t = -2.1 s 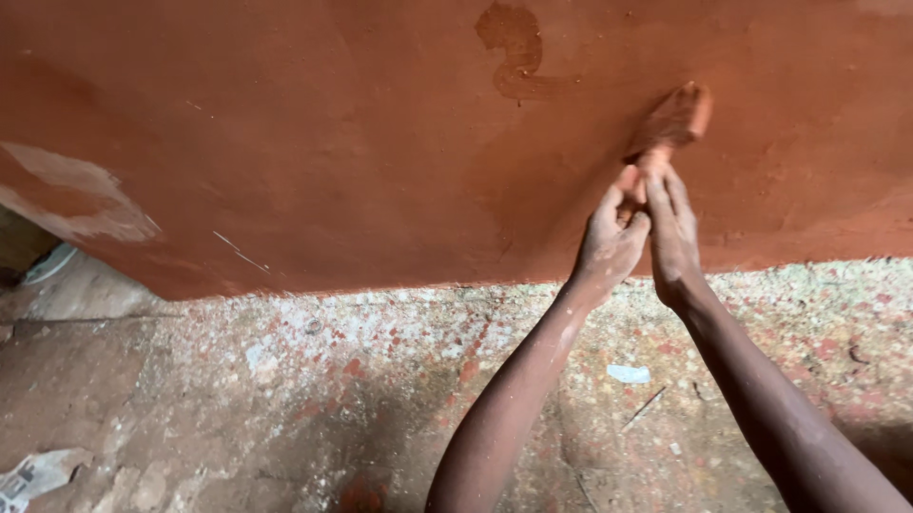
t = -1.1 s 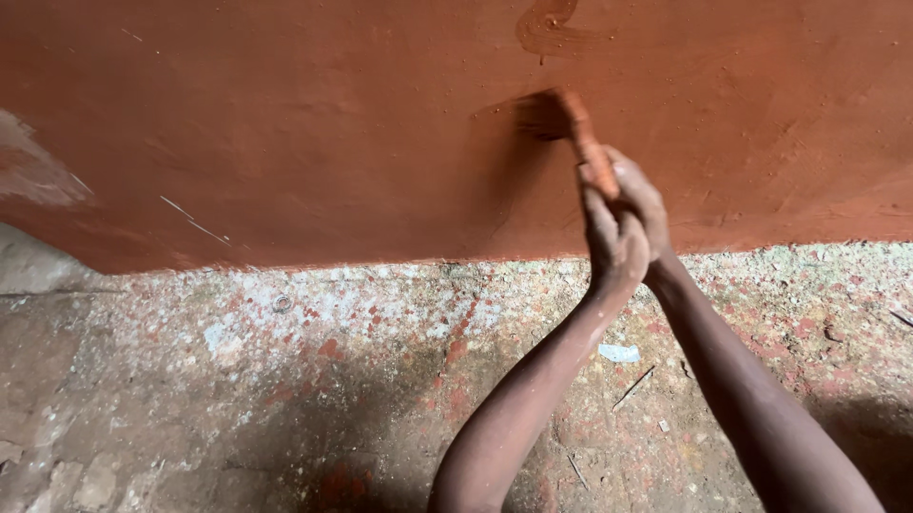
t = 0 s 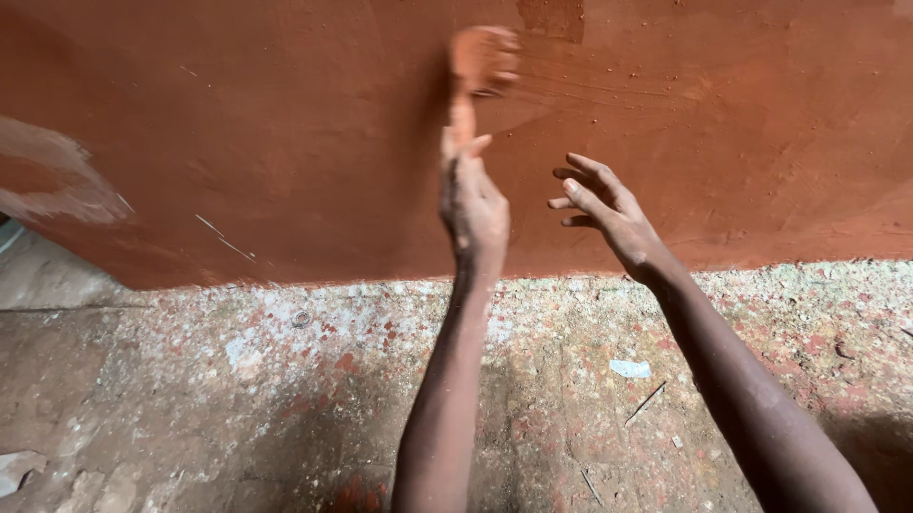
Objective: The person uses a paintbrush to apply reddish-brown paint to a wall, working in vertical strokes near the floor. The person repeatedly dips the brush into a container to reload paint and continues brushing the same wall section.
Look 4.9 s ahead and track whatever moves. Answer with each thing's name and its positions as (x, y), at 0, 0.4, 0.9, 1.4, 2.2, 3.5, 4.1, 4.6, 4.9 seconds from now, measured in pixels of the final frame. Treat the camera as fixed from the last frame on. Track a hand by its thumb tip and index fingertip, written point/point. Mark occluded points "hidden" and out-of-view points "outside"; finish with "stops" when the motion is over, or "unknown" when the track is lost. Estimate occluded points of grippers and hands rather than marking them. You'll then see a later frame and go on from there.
paintbrush coated in reddish-brown paint: (469, 83) (462, 89) (549, 86) (479, 100) (455, 122) (764, 157) (640, 195) (737, 172) (865, 143)
left hand: (473, 161)/(478, 131) (497, 165)/(494, 134) (532, 176)/(549, 171) (512, 185)/(523, 161) (428, 204)/(417, 184) (733, 236)/(725, 224) (584, 264)/(579, 272) (557, 271)/(560, 254) (576, 262)/(570, 267)
right hand: (573, 184)/(572, 157) (627, 178)/(625, 161) (671, 166)/(662, 157) (646, 167)/(636, 161) (666, 164)/(663, 168) (729, 201)/(705, 216) (643, 268)/(638, 248) (757, 224)/(766, 207) (797, 193)/(839, 185)

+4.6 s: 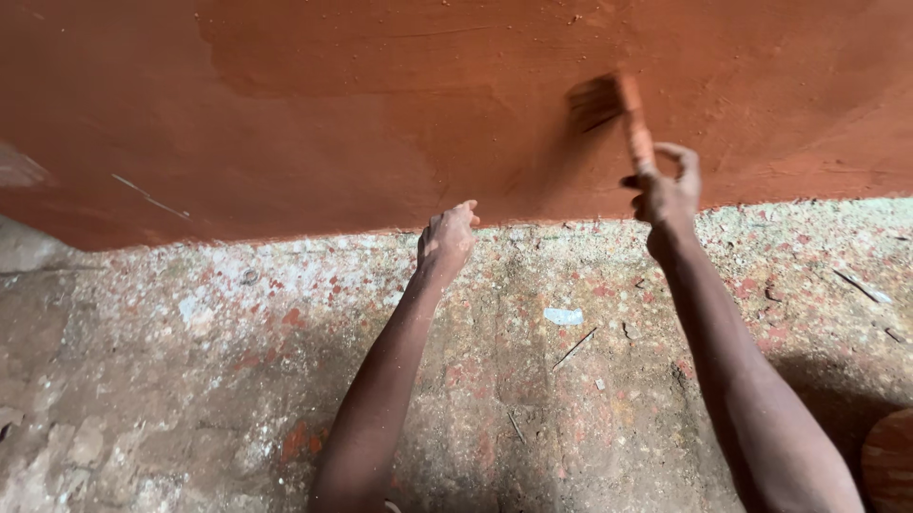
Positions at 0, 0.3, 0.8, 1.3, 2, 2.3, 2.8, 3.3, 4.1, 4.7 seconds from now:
paintbrush coated in reddish-brown paint: (629, 110) (740, 72) (469, 144) (785, 45) (373, 42) (390, 29) outside (327, 39) (312, 23) (233, 53)
left hand: (466, 221)/(471, 204) (474, 211)/(472, 216) (418, 233)/(422, 232) (542, 180)/(547, 158) (394, 146)/(396, 127) (395, 132)/(400, 109) (381, 131)/(385, 105) (351, 120)/(349, 78) (315, 113)/(334, 90) (284, 134)/(240, 102)
right hand: (647, 164)/(659, 147) (676, 129)/(720, 119) (510, 187)/(508, 157) (722, 117)/(774, 100) (404, 145)/(410, 83) (424, 113)/(438, 70) (409, 99)/(451, 62) (355, 98)/(364, 69) (302, 146)/(328, 99) (347, 133)/(359, 123)

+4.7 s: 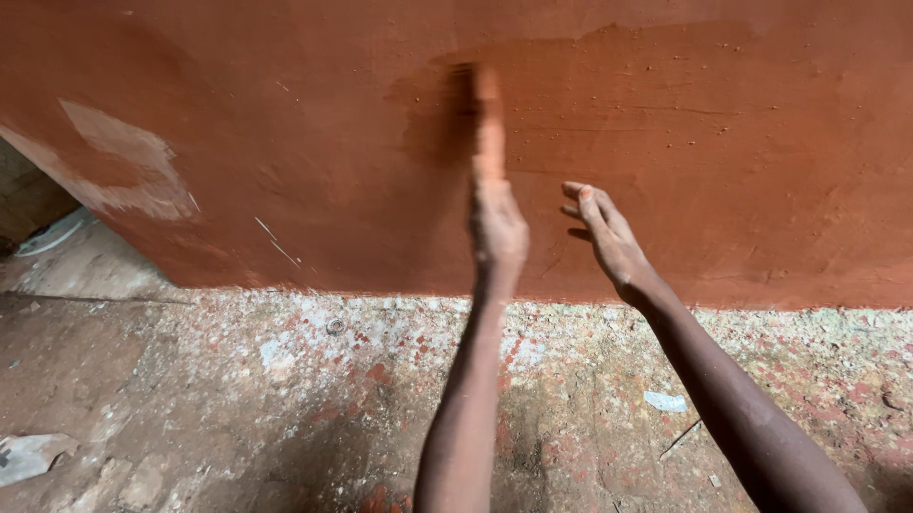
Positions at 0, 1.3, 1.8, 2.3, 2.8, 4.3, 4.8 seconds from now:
paintbrush coated in reddish-brown paint: (485, 114) (533, 153) (424, 209) (460, 210) (572, 136) (584, 151) (588, 192)
left hand: (502, 186)/(475, 154) (504, 219)/(508, 203) (428, 256)/(420, 243) (474, 238)/(467, 232) (538, 197)/(543, 189) (576, 199)/(568, 196) (584, 251)/(577, 240)
right hand: (588, 191)/(567, 186) (620, 184)/(613, 191) (618, 187)/(611, 194) (609, 189)/(603, 197) (605, 190)/(596, 199) (597, 199)/(572, 216) (594, 235)/(585, 248)

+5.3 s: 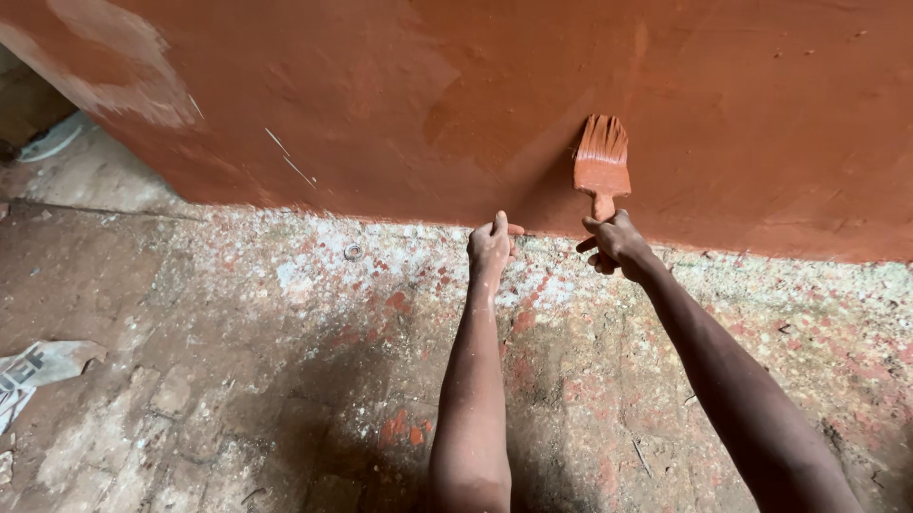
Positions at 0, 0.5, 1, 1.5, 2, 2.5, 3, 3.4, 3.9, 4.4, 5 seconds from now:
paintbrush coated in reddish-brown paint: (602, 174) (571, 190) (590, 197) (687, 133) (568, 236) (681, 146) (566, 137) (746, 53) (602, 97) (401, 69) (636, 92)
left hand: (500, 215)/(519, 233) (496, 235)/(513, 240) (533, 267)/(530, 260) (564, 255)/(581, 267) (515, 244)/(528, 250) (658, 216)/(654, 220) (581, 197)/(583, 191) (674, 142)/(705, 155) (557, 142)/(566, 119) (407, 136)/(389, 110) (567, 139)/(585, 111)
right hand: (591, 219)/(598, 230) (552, 228)/(561, 243) (596, 243)/(598, 249) (665, 159)/(654, 157) (580, 257)/(584, 278) (663, 218)/(686, 187) (567, 269)/(578, 185) (708, 183)/(743, 118) (578, 171)/(595, 137) (551, 200)/(552, 184) (590, 199)/(593, 191)

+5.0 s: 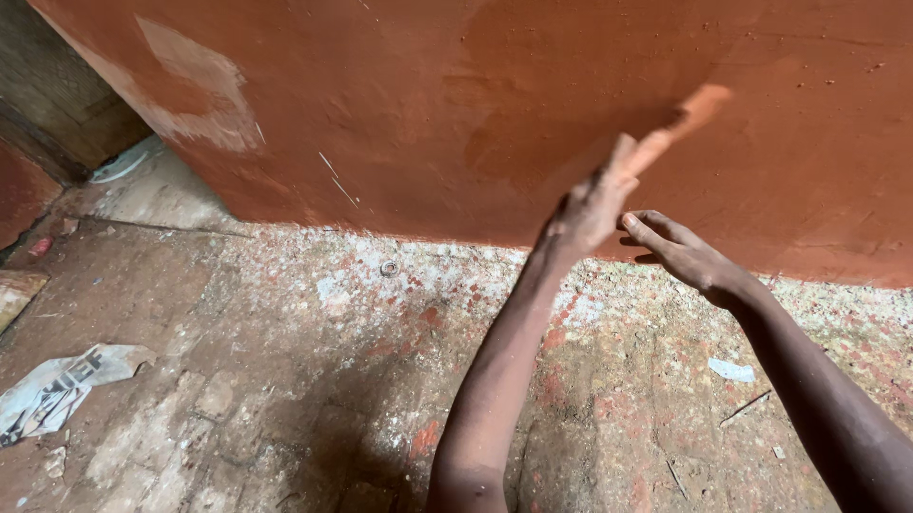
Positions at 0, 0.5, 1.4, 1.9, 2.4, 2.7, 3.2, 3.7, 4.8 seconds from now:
paintbrush coated in reddish-brown paint: (676, 127) (414, 157) (438, 196) (538, 69) (473, 188) (493, 91) (496, 208) (629, 158) (554, 189)
left hand: (609, 169)/(626, 143) (427, 189)/(435, 188) (437, 208)/(445, 200) (519, 145)/(518, 129) (472, 196)/(491, 201) (483, 149)/(492, 141) (492, 235)/(507, 253) (602, 207)/(604, 226) (525, 238)/(535, 254)
right hand: (632, 225)/(632, 218) (627, 227)/(618, 230) (614, 234)/(611, 233) (589, 240)/(588, 239) (598, 241)/(599, 241) (595, 239)/(597, 237) (618, 243)/(622, 240) (619, 247)/(622, 243) (628, 258)/(630, 254)

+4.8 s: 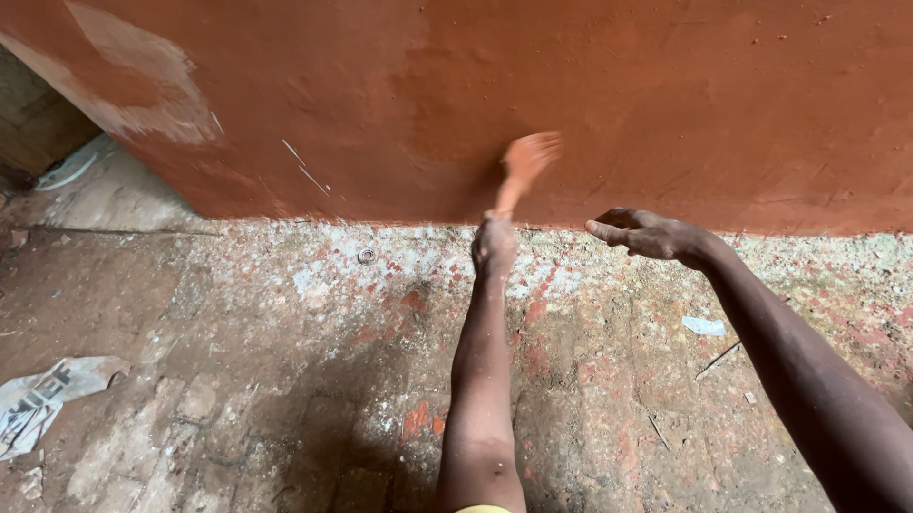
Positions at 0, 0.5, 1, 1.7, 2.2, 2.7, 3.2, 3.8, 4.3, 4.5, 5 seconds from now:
paintbrush coated in reddish-brown paint: (522, 168) (583, 156) (443, 227) (564, 184) (590, 216) (562, 191) (598, 157) (775, 220) (515, 203) (577, 179) (683, 162)
left hand: (497, 219)/(508, 234) (575, 201)/(569, 194) (488, 223)/(492, 247) (573, 222)/(557, 243) (534, 228)/(543, 249) (511, 240)/(517, 255) (527, 242)/(529, 256) (520, 242)/(525, 261) (518, 246)/(524, 262) (520, 246)/(525, 260) (512, 242)/(517, 260)
right hand: (595, 228)/(598, 225) (601, 230)/(606, 229) (605, 236)/(612, 236) (577, 203)/(563, 244) (577, 239)/(566, 254) (612, 213)/(618, 223) (619, 190)/(630, 204) (778, 239)/(775, 273) (550, 228)/(553, 235) (602, 206)/(595, 228) (654, 199)/(674, 194)

